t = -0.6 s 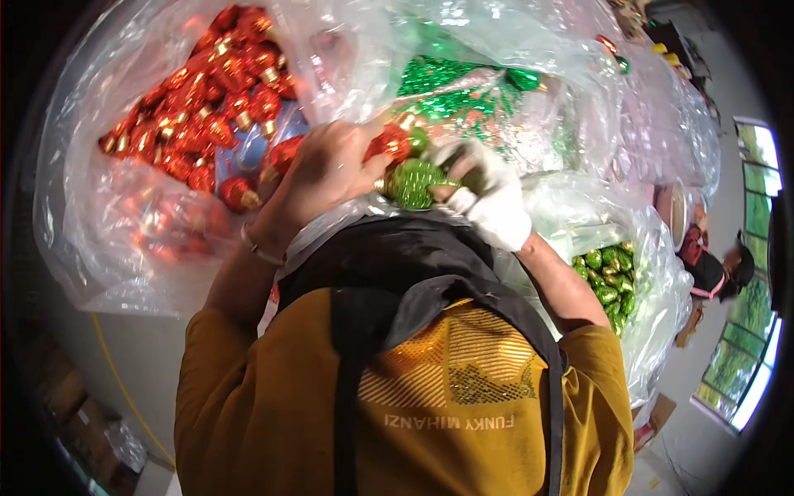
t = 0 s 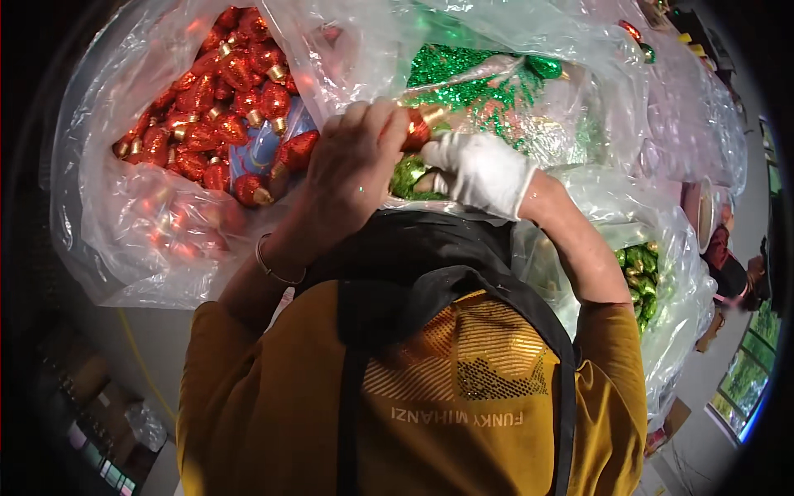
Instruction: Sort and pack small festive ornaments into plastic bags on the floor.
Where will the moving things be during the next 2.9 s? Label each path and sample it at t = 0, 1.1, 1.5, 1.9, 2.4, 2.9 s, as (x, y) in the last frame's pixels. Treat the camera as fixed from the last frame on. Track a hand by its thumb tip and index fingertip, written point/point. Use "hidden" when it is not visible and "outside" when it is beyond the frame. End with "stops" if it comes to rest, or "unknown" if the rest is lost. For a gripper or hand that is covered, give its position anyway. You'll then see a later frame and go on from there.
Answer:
red glitter bulb ornament: (414, 129) (428, 156) hidden hidden hidden hidden
lime green glitter bulb ornament: (411, 177) (406, 158) (414, 171) (422, 172) (414, 178) (423, 157)
dark green bulb ornament: (543, 66) (477, 107) (437, 138) (443, 132) (444, 136) (451, 131)
left hand: (394, 157)/(404, 125) (413, 168)/(428, 95) (419, 177)/(426, 116) (422, 170)/(429, 113) (418, 184)/(428, 110) (418, 165)/(431, 99)
right hand: (428, 189)/(434, 172) (488, 101)/(486, 93) (433, 125)/(456, 104) (439, 126)/(458, 96) (431, 144)/(458, 124) (430, 159)/(437, 111)

